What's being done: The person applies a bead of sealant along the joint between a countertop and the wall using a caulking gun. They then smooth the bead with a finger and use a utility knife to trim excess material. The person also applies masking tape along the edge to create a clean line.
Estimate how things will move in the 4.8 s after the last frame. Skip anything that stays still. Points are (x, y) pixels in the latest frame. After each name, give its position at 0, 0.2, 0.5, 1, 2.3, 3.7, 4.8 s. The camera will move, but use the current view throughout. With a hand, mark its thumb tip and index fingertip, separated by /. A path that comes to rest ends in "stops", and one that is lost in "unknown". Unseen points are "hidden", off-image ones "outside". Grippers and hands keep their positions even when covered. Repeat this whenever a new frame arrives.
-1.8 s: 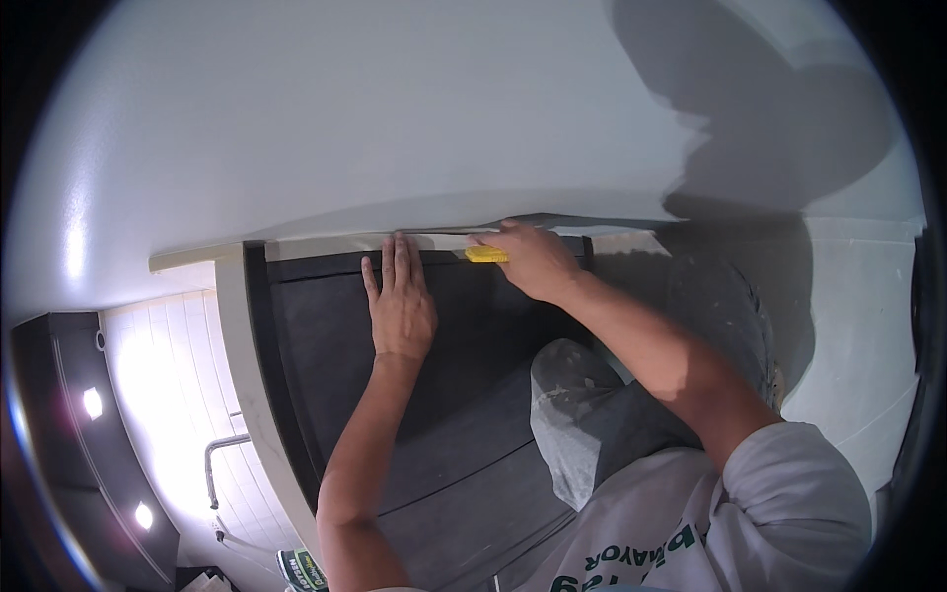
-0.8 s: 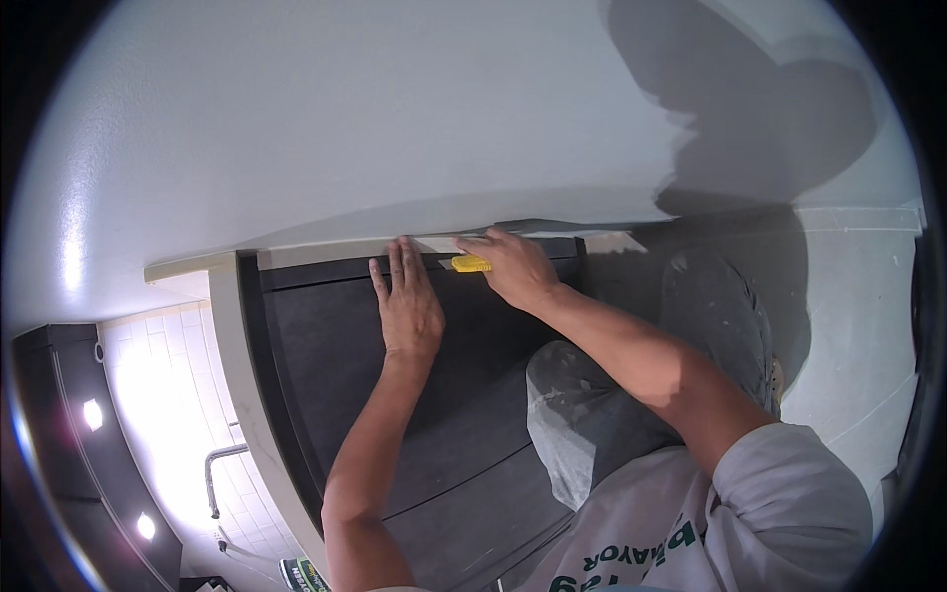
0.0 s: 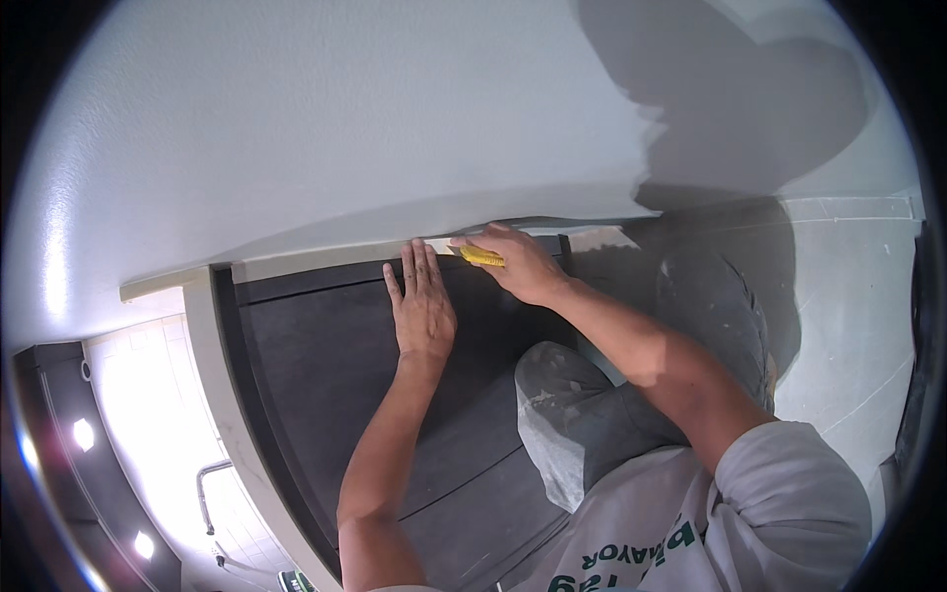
yellow utility knife: (487, 259) (484, 258) (485, 260) (484, 259) (654, 274) (662, 267) (662, 267)
roll of cream masking tape: (475, 241) (474, 240) (475, 241) (475, 243) (468, 240) (575, 243) (573, 237)
right hand: (477, 261)/(457, 236) (482, 262)/(457, 238) (484, 264)/(458, 239) (492, 263)/(461, 242) (633, 279)/(639, 266) (564, 244)/(578, 249) (549, 239)/(593, 228)

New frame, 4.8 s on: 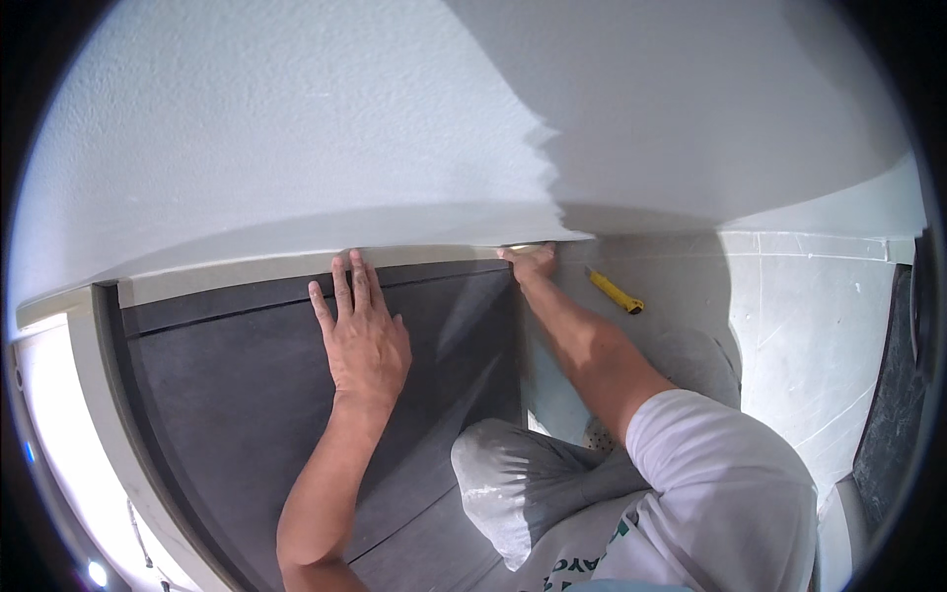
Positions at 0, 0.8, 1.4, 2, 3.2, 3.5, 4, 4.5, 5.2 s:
yellow utility knife: (616, 292) (616, 292) (616, 292) (616, 292) (616, 292) (616, 292) (607, 286) (553, 262) (531, 257)
left hand: (395, 318)/(366, 264) (411, 304)/(378, 251) (488, 291)/(473, 262) (496, 284)/(487, 253) (528, 280)/(518, 258) (523, 278)/(516, 256) (540, 273)/(525, 258) (533, 252)/(539, 247) (535, 255)/(537, 246)
right hand: (497, 249)/(546, 240) (506, 238)/(552, 231) (505, 245)/(555, 237) (505, 237)/(540, 234) (541, 254)/(553, 244) (537, 261)/(542, 245) (605, 298)/(614, 277) (554, 272)/(551, 254) (530, 263)/(528, 242)

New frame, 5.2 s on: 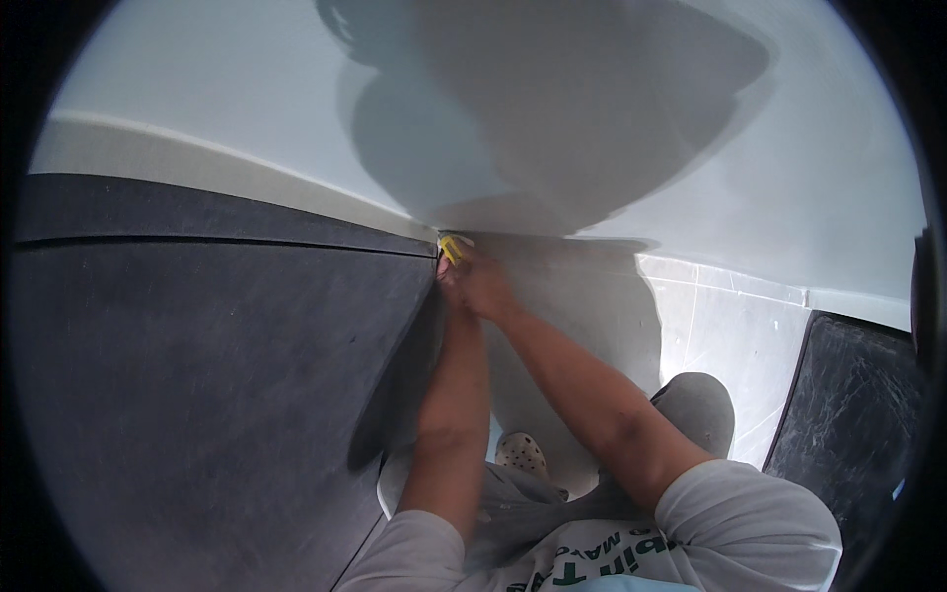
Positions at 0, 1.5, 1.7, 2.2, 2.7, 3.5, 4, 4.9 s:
yellow utility knife: (454, 255) (480, 281) (494, 264) (553, 295) (468, 427) (208, 218) (179, 226) (174, 198)
roll of cream masking tape: (459, 244) (474, 336) (468, 309) (423, 313) (242, 556) (219, 162) (193, 172) (189, 143)
left hand: (450, 253)/(455, 243) (476, 326)/(474, 324) (467, 305)/(478, 314) (434, 410)/(300, 339) (93, 398)/(111, 378) unknown
right hand: (458, 262)/(456, 237) (471, 291)/(469, 285) (483, 290)/(478, 286) (495, 379)/(478, 355) (368, 555)/(209, 589) (262, 214)/(166, 171) (232, 223)/(149, 187) (181, 208)/(171, 192)

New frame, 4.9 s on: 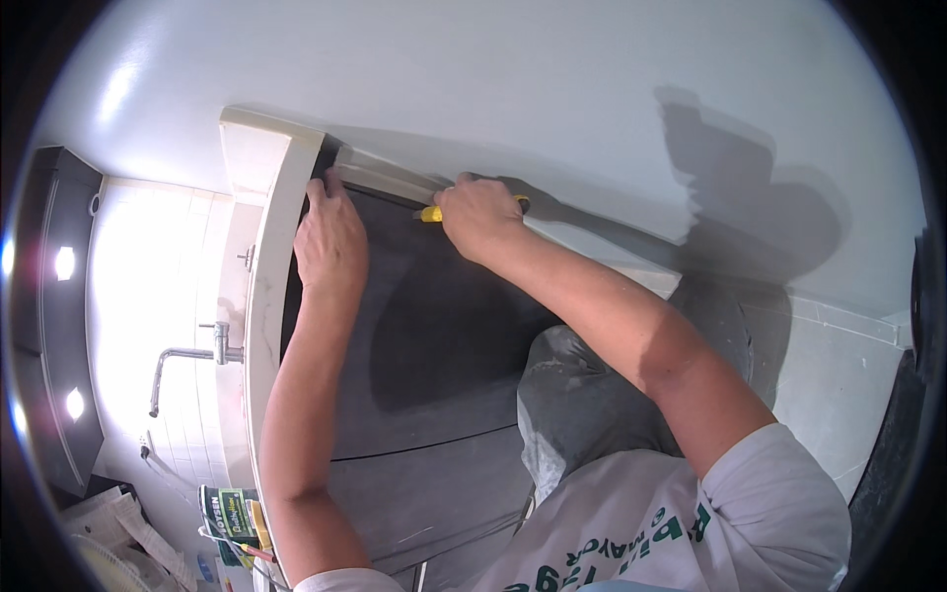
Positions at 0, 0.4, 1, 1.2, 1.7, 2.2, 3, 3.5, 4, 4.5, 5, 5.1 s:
yellow utility knife: (451, 212) (452, 217) (458, 212) (457, 210) (456, 209) (490, 214) (606, 280) (631, 296) (617, 286) (620, 280) (617, 280) (625, 275)
roll of cream masking tape: (463, 194) (460, 196) (461, 194) (459, 194) (460, 192) (453, 208) (591, 287) (623, 291) (610, 285) (611, 274) (606, 275) (614, 269)
left hand: (334, 207)/(324, 175) (347, 220)/(337, 167) (370, 231)/(360, 179) (372, 234)/(371, 184) (386, 221)/(383, 174) (434, 231)/(424, 185) (431, 233)/(423, 182) (416, 245)/(414, 193) unknown
right hand: (462, 215)/(453, 209) (465, 215)/(447, 202) (469, 210)/(444, 199) (462, 210)/(448, 204) (465, 211)/(450, 202) (484, 220)/(457, 183) (591, 271)/(601, 279) (614, 290)/(619, 297) (601, 282)/(614, 286) (597, 275)/(611, 278) stops

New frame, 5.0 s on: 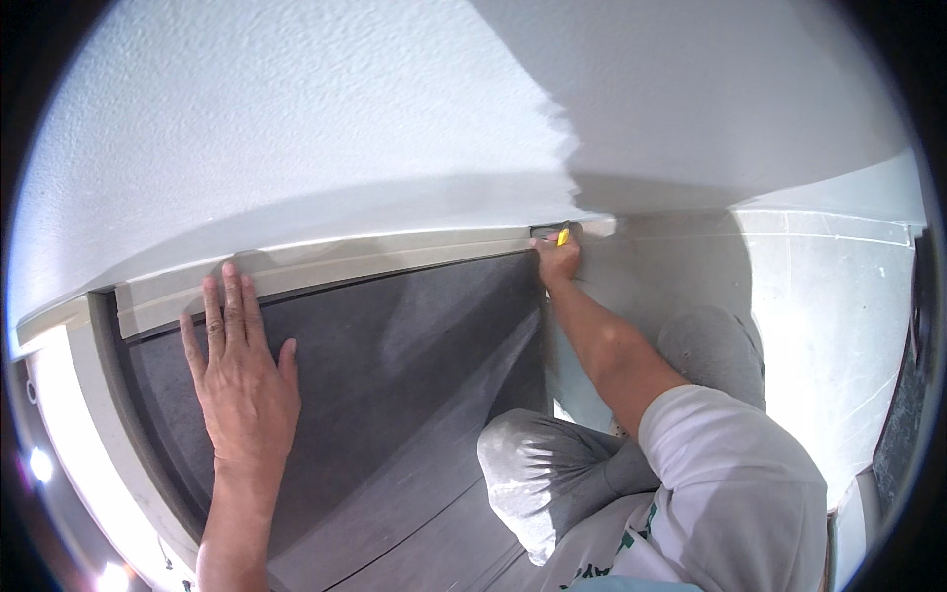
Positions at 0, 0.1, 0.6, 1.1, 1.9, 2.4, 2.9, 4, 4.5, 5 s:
yellow utility knife: (564, 238) (572, 230) (565, 240) (572, 234) (580, 265) (555, 249) (566, 240) (575, 249) (659, 247) (752, 439)
roll of cream masking tape: (549, 240) (557, 229) (549, 241) (548, 238) (537, 245) (552, 235) (568, 231) (609, 301) (632, 311) (696, 454)
left hand: (277, 340)/(243, 276) (280, 333)/(242, 265) (472, 307)/(443, 267) (541, 275)/(531, 242) (577, 269)/(567, 262) (554, 243)/(558, 236) (566, 241)/(568, 233) (595, 293)/(599, 292) (641, 305)/(641, 307) (710, 421)/(712, 413)
right hand: (534, 239)/(552, 238) (537, 233)/(554, 233) (533, 241)/(551, 241) (540, 236)/(561, 227) (576, 259)/(575, 246) (558, 253)/(556, 235) (562, 254)/(557, 235) (552, 247)/(549, 238) (665, 263)/(668, 263) (698, 431)/(707, 428)

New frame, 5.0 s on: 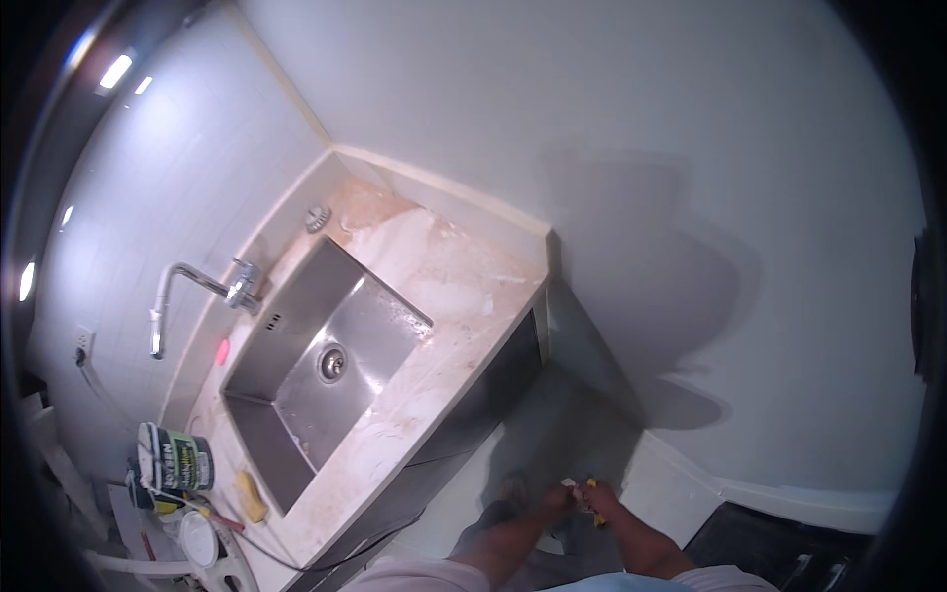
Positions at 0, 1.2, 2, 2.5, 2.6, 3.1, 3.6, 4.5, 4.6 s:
yellow utility knife: (596, 500) (652, 458) (258, 102) (283, 103) (282, 98) (263, 76) (255, 68) stops
roll of cream masking tape: (573, 490) (553, 476) (219, 83) (266, 85) (264, 78) (254, 61) (249, 51) stops
left hand: (575, 490)/(574, 490) (373, 348)/(404, 259) (215, 96)/(222, 87) (218, 41)/(218, 44) (223, 41)/(219, 41) (204, 29)/(201, 34) (201, 28)/(197, 28) (192, 32)/(194, 34) (192, 33)/(195, 35)
right hand: (575, 484)/(576, 488) (573, 468)/(568, 445) (226, 104)/(246, 95) (261, 97)/(265, 97) (263, 92)/(265, 87) (253, 70)/(251, 67) stops

